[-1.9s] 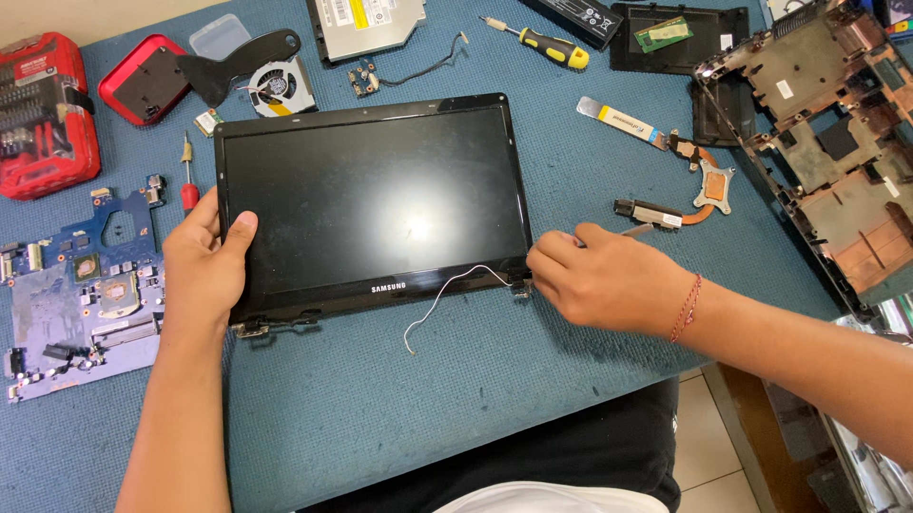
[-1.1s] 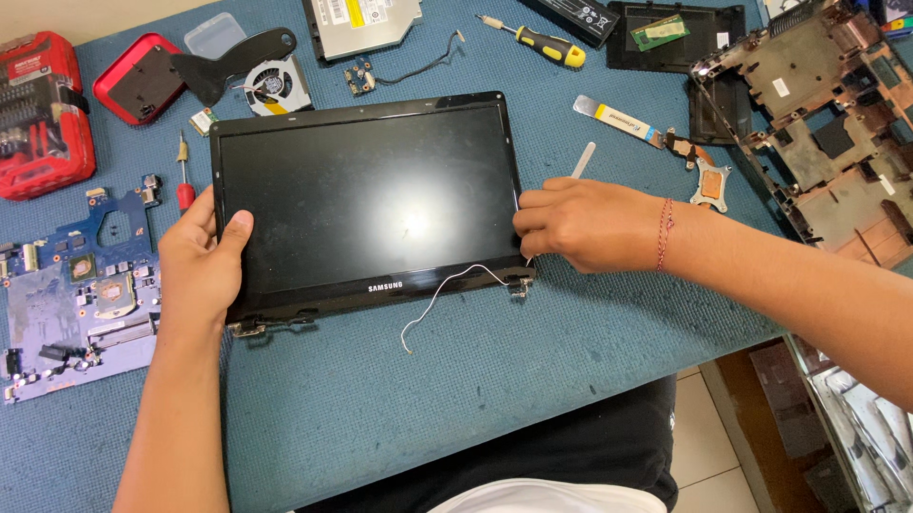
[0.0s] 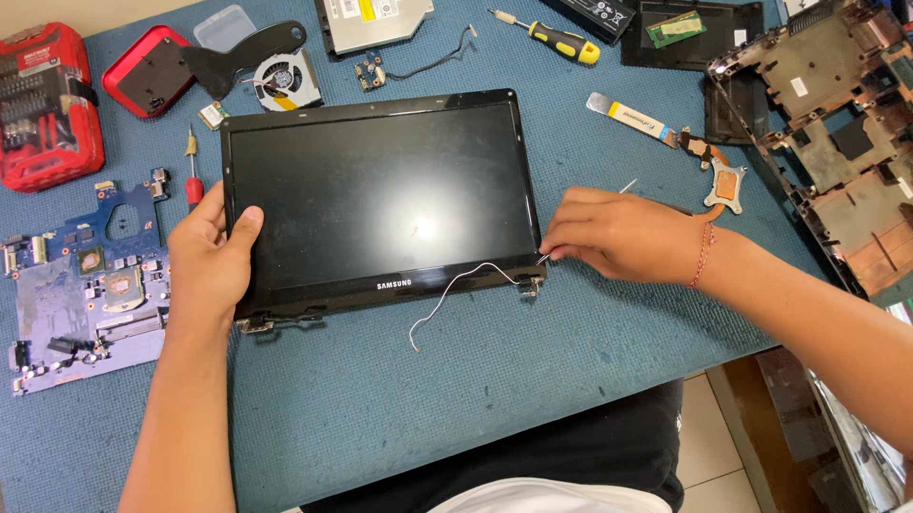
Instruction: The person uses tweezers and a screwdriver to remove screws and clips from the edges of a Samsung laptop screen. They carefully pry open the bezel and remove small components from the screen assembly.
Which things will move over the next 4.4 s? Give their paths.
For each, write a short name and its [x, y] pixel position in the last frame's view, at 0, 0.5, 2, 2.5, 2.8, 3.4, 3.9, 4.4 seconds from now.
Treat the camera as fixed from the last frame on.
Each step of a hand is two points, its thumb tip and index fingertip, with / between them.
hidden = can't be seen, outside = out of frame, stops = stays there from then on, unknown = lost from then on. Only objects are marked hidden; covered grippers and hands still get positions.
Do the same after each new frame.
silver metal tweezers: [588, 221] [576, 212] [428, 255] [402, 252] [402, 252] [383, 250] [377, 253] [411, 230]
left hand: [256, 214]/[248, 172] [257, 214]/[248, 172] [374, 266]/[365, 242] [362, 256]/[354, 229] [361, 250]/[354, 226] [344, 238]/[339, 210] [346, 247]/[343, 211] [202, 203]/[183, 180]
right hand: [554, 253]/[545, 252] [557, 235]/[548, 252] [412, 240]/[399, 245] [393, 231]/[377, 220] [391, 233]/[376, 224] [380, 230]/[364, 219] [374, 236]/[360, 221] [414, 209]/[401, 195]

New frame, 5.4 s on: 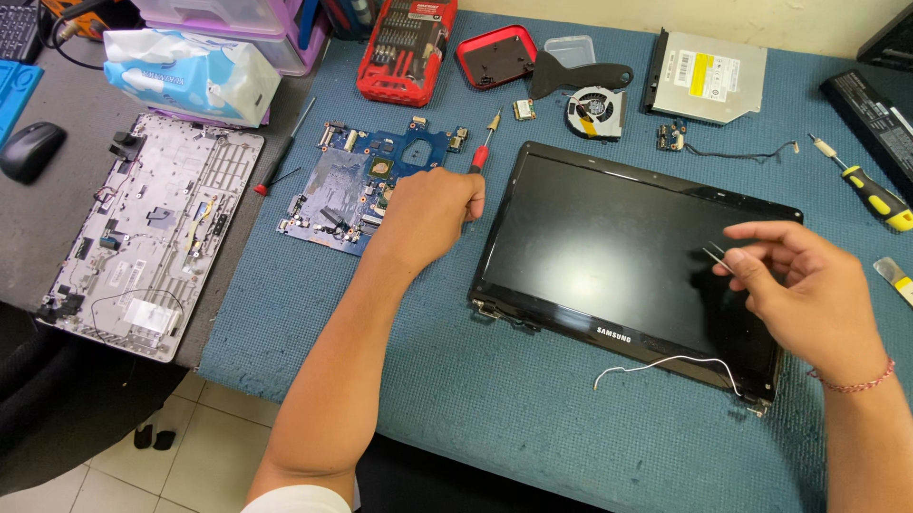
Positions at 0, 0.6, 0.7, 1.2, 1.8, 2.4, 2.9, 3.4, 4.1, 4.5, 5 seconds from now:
silver metal tweezers: [745, 275] [912, 244] outside [849, 285] stops
yellow and black screwdriver: [866, 188] [866, 188] [866, 188] [866, 188] outside [908, 370] [885, 379] [869, 405] [873, 395] stops
left hand: [440, 216]/[468, 219] [493, 202]/[485, 198] [501, 200]/[493, 198] [521, 203]/[523, 199] [529, 198]/[530, 191] [533, 202]/[534, 195] [534, 199]/[533, 193] [539, 203]/[538, 197] [903, 390]/outside outside outside
right hand: [730, 255]/[725, 239] [897, 236]/[912, 214] [892, 241]/outside [859, 221]/[893, 206] outside outside [874, 373]/outside [819, 391]/outside [826, 384]/[831, 374] [792, 392]/[832, 364] [798, 387]/[829, 364]

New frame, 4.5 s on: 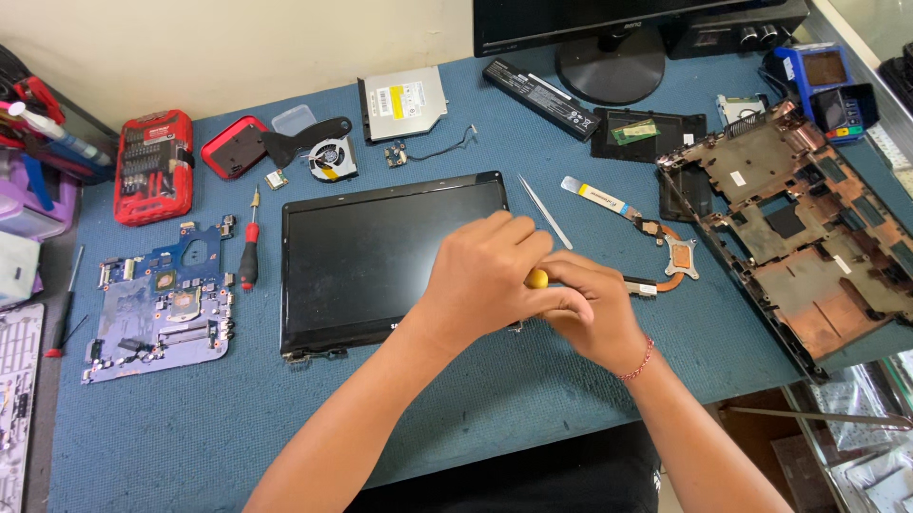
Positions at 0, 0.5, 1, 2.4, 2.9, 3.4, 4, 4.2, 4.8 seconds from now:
yellow and black screwdriver: [535, 281] [533, 281] [535, 279] [626, 245] [634, 246] [619, 256] [646, 247] [648, 255] [569, 251]
left hand: [592, 302]/[529, 269] [582, 290]/[572, 238] [552, 284]/[540, 276] [509, 286]/[516, 274] [516, 259]/[514, 260] [526, 259]/[522, 259] [422, 226]/[432, 238] [267, 281]/[281, 245] [257, 380]/[258, 342]
right hand: [520, 307]/[528, 275] [524, 301]/[521, 277] [516, 296]/[522, 277] [628, 253]/[647, 217] [636, 248]/[659, 231] [616, 254]/[633, 247] [657, 247]/[670, 241] [661, 251]/[663, 245] [576, 239]/[586, 239]

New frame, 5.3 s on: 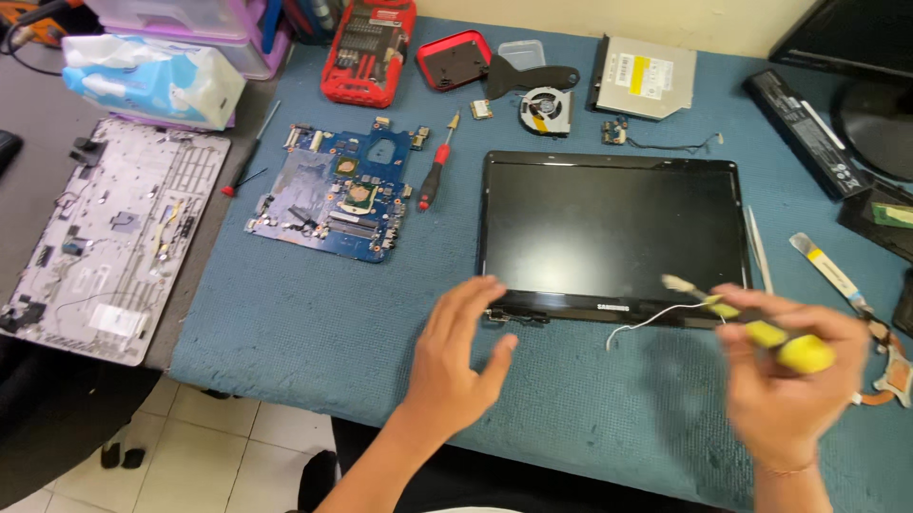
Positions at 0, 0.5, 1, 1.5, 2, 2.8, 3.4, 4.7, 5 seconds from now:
silver metal tweezers: [759, 251] [759, 241] [704, 223] [523, 285] [524, 286] [521, 276] [520, 278] [526, 288] [528, 292]
yellow and black screwdriver: [752, 326] [505, 223] [474, 181] [470, 172] [469, 169] [470, 171] [472, 171] [479, 181] [479, 179]
left hand: [508, 334]/[500, 290] [508, 240]/[497, 243] [482, 212]/[475, 207] [482, 210]/[475, 202] [486, 227]/[473, 199] [491, 227]/[474, 200] [490, 229]/[474, 200] [487, 254]/[479, 211] [488, 256]/[477, 211]
right hand: [727, 323]/[789, 322] [761, 245]/[773, 229] [706, 227]/[704, 214] [514, 292]/[520, 291] [510, 296]/[524, 295] [510, 284]/[515, 284] [508, 282]/[523, 286] [516, 297]/[521, 294] [513, 300]/[511, 297]

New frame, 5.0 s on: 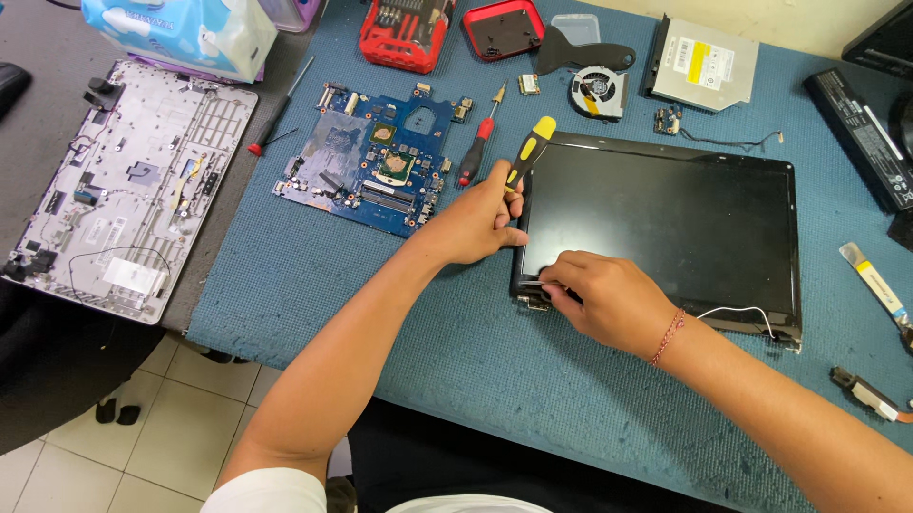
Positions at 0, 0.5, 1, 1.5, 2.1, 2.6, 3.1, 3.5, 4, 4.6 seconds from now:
silver metal tweezers: [568, 282] [608, 261] [561, 285] [554, 284] [528, 260] [550, 276] [556, 288] [569, 282] [648, 266] [612, 274]
yellow and black screwdriver: [524, 160] [524, 164] [530, 180] [530, 178] [530, 176] [529, 172] [529, 172] [530, 175] [534, 183] [538, 184]
left hand: [524, 241]/[518, 193] [523, 245]/[518, 200] [512, 282]/[516, 212] [510, 285]/[517, 210] [516, 285]/[515, 210] [512, 283]/[516, 210] [511, 283]/[517, 211] [514, 284]/[517, 210] [520, 280]/[516, 216] [523, 285]/[524, 210]
right hand: [550, 288]/[548, 285] [582, 265]/[569, 253] [547, 288]/[549, 290] [544, 290]/[550, 290] [531, 271]/[530, 261] [546, 288]/[545, 288] [548, 295]/[545, 293] [559, 290]/[560, 286] [631, 263]/[631, 259] [586, 270]/[588, 259]

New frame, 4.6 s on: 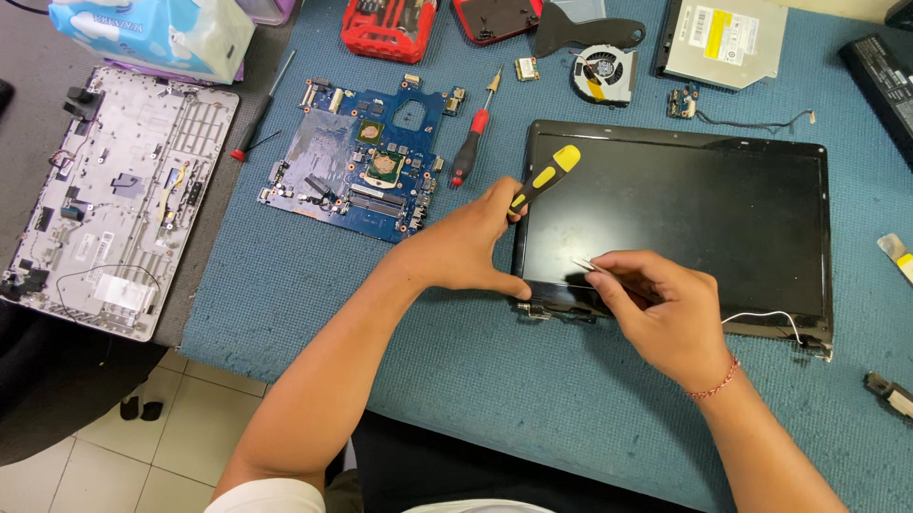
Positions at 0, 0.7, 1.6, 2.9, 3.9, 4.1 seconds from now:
silver metal tweezers: [622, 281] [585, 271] [558, 237] [856, 208] [871, 240] [798, 140]
yellow and black screwdriver: [538, 184] [520, 166] [512, 163] [497, 159] [479, 152] [479, 144]
left hand: [525, 294]/[523, 212] [514, 245]/[515, 206] [528, 253]/[513, 204] [510, 242]/[497, 204] [522, 205]/[496, 181] [525, 207]/[499, 183]
right hand: [593, 276]/[594, 265] [548, 287]/[553, 291] [526, 267]/[536, 279] [842, 197]/[841, 188] [838, 231]/[843, 233] [779, 156]/[783, 137]

